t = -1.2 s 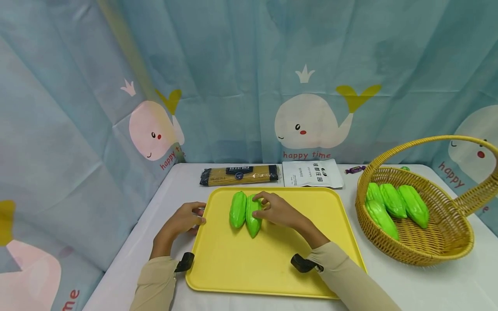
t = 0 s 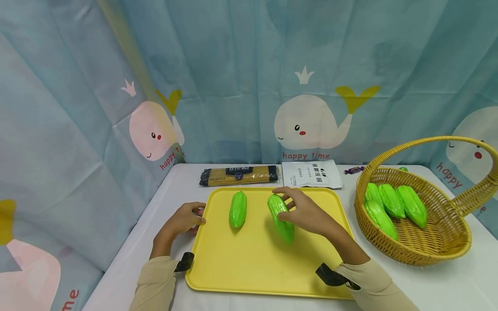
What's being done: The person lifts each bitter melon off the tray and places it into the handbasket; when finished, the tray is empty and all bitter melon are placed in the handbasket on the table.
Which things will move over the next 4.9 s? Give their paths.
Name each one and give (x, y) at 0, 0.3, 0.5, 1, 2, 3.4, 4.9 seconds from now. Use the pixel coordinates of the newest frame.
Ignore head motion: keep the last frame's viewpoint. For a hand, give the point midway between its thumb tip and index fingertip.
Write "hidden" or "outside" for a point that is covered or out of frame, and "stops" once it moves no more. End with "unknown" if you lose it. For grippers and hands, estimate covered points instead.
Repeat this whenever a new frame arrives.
green bitter melon: (281, 218) (298, 217) (309, 216) (338, 211) (399, 209) (403, 224) (403, 224)
right hand: (270, 204) (287, 203) (298, 201) (329, 195) (393, 188) (400, 188) (298, 209)

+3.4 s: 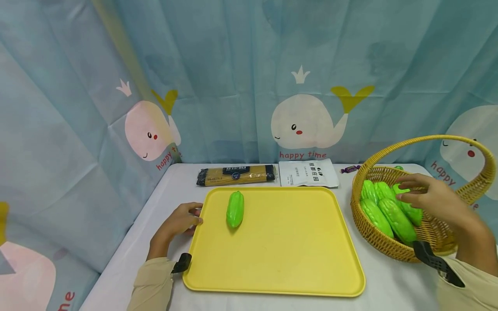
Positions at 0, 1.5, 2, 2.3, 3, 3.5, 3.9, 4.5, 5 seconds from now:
green bitter melon: (235, 209) (235, 209) (235, 209) (235, 209) (235, 210) (237, 212) (239, 213) (257, 216) (300, 217)
right hand: (395, 186) (294, 208) (276, 221) (259, 223) (231, 209) (231, 212) (231, 205) (248, 206) (292, 205)

